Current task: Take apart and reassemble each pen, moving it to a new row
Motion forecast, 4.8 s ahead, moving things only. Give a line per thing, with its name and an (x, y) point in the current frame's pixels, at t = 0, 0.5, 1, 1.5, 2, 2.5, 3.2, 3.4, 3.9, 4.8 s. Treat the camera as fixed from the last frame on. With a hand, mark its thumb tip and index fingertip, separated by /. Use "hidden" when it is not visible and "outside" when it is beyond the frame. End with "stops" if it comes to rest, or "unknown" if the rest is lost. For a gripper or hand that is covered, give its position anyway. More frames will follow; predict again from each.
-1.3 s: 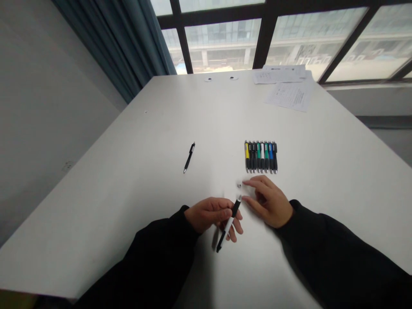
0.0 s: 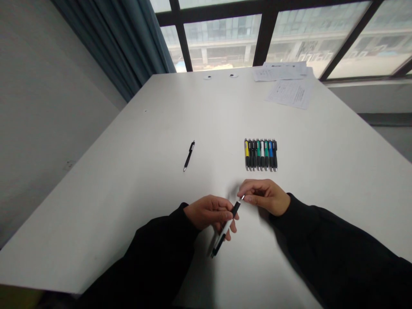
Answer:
white pen with black grip: (227, 227) (225, 226) (225, 227) (224, 227) (224, 229) (225, 232) (226, 231) (226, 231) (226, 232) (234, 186)
silver tip of white pen: (243, 197) (242, 198) (243, 201) (242, 206) (242, 207) hidden hidden hidden hidden hidden
left hand: (234, 216)/(236, 220) (233, 216)/(236, 220) (234, 217)/(236, 221) (235, 219)/(236, 223) (237, 220)/(236, 224) (239, 225)/(236, 226) (239, 225)/(235, 224) (239, 224)/(234, 224) (239, 225)/(235, 224) (225, 189)/(221, 188)
right hand: (245, 199)/(239, 197) (244, 200)/(239, 199) (243, 204)/(239, 203) (243, 208)/(238, 207) (241, 208)/(243, 210) (238, 209)/(253, 217) (240, 205)/(254, 215) (238, 208)/(254, 212) (239, 205)/(255, 211) (249, 182)/(247, 181)

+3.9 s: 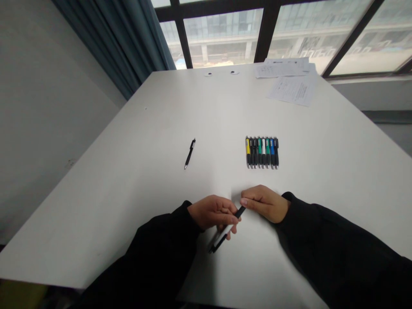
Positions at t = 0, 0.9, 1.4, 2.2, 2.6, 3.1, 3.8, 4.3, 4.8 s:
white pen with black grip: (228, 229) (235, 184) (245, 212) (220, 181) (241, 161) (245, 154) stops
black pen: (190, 154) (190, 154) (190, 154) (190, 154) (190, 154) (190, 154) (190, 154) (189, 156) (227, 179)
left hand: (240, 223)/(237, 222) (226, 187)/(223, 186) (251, 232)/(248, 218) (232, 189)/(226, 187) (230, 184)/(223, 181) (232, 187)/(226, 186) (235, 191)/(227, 188) (191, 164)/(189, 161) (216, 183)/(216, 180)
right hand: (240, 203)/(257, 209) (251, 180)/(248, 179) (245, 182)/(244, 192) (233, 205)/(239, 212) (245, 178)/(250, 184) (243, 171)/(248, 179) (244, 169)/(248, 177) (240, 175)/(247, 182) (254, 183)/(253, 180)

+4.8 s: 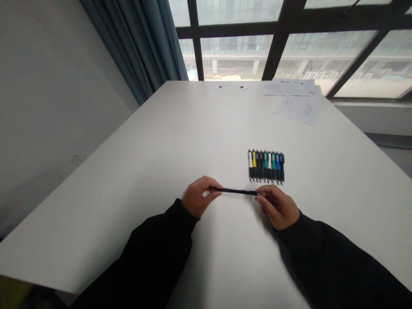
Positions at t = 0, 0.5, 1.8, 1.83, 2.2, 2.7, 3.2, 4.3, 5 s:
black pen: (236, 191) (237, 186) (239, 188) (239, 188) (239, 189) (239, 189) (238, 191) (253, 227) (220, 209)
left hand: (221, 194)/(222, 190) (215, 184)/(214, 181) (217, 182)/(213, 187) (217, 182)/(213, 187) (217, 182)/(213, 188) (217, 182)/(214, 190) (215, 181)/(212, 196) (253, 245)/(249, 242) (241, 210)/(234, 213)
right hand: (259, 197)/(258, 194) (259, 192)/(260, 190) (262, 189)/(262, 198) (262, 189)/(263, 199) (262, 188)/(263, 199) (262, 188)/(263, 201) (262, 188)/(266, 208) (259, 186)/(263, 207) (244, 209)/(253, 226)

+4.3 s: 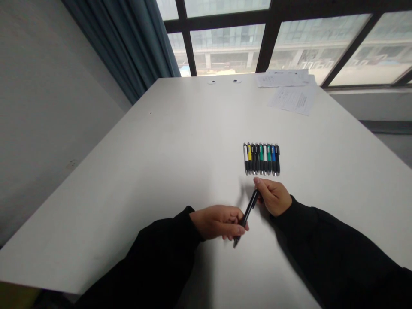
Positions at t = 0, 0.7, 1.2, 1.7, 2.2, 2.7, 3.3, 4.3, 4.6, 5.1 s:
black pen: (247, 215) (214, 201) (214, 200) (215, 194) (215, 193) (215, 195) (215, 195) (213, 195) (208, 191) (207, 188)
left hand: (249, 234)/(246, 231) (237, 201)/(231, 205) (234, 194)/(231, 213) (240, 202)/(235, 200) (238, 199)/(236, 194) (238, 202)/(236, 195) (238, 202)/(236, 195) (237, 200)/(234, 197) (234, 194)/(227, 198) (231, 190)/(225, 194)
right hand: (254, 178)/(259, 198) (239, 200)/(249, 216) (239, 203)/(239, 212) (241, 199)/(243, 202) (240, 200)/(242, 204) (238, 203)/(243, 201) (239, 200)/(240, 200) (241, 200)/(242, 208) (240, 203)/(244, 205) (238, 193)/(245, 199)

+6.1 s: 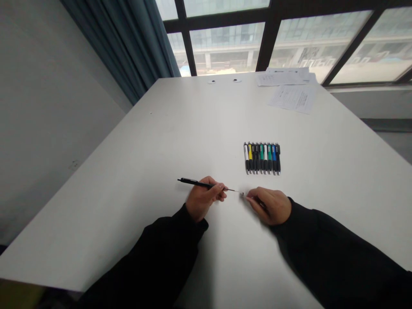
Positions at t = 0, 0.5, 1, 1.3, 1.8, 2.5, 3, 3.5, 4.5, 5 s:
black pen: (202, 185) (200, 184) (211, 190) (196, 180) (199, 181) (219, 198) (245, 197) stops
thin ink refill: (230, 190) (230, 188) (239, 199) (240, 198) (240, 199) (240, 195) stops
left hand: (225, 184)/(218, 189) (224, 182)/(217, 188) (235, 194)/(228, 196) (216, 176)/(210, 184) (218, 178)/(212, 185) (239, 199)/(235, 200) (230, 197)/(226, 192) (229, 200)/(231, 198) (228, 200)/(229, 196) (224, 189)/(225, 190)
right hand: (249, 200)/(248, 200) (247, 198)/(248, 198) (250, 205)/(244, 202) (256, 201)/(253, 203) (255, 200)/(254, 200) (248, 214)/(246, 200) (267, 205)/(267, 203) (265, 203)/(263, 201) (263, 203)/(263, 200) (263, 202)/(261, 199)

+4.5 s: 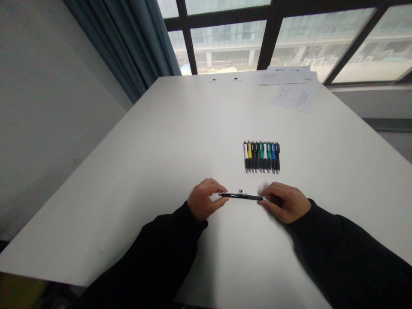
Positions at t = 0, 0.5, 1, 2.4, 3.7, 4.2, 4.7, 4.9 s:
black pen: (242, 197) (243, 197) (239, 216) (238, 224) (240, 225) (240, 224) (239, 219) (240, 219)
thin ink refill: (239, 193) (239, 193) (239, 193) (267, 196) (261, 199) (258, 203) hidden hidden
left hand: (226, 198)/(228, 194) (223, 187)/(224, 188) (244, 208)/(248, 216) (243, 229)/(244, 222) (250, 229)/(250, 223) (250, 230)/(248, 222) (250, 224)/(248, 218) (249, 225)/(247, 217)
right hand: (262, 201)/(262, 198) (262, 200)/(260, 197) (261, 205)/(257, 203) (279, 182)/(278, 185) (265, 191)/(268, 195) (257, 199)/(265, 206) (255, 200)/(253, 193) (259, 198)/(257, 194)

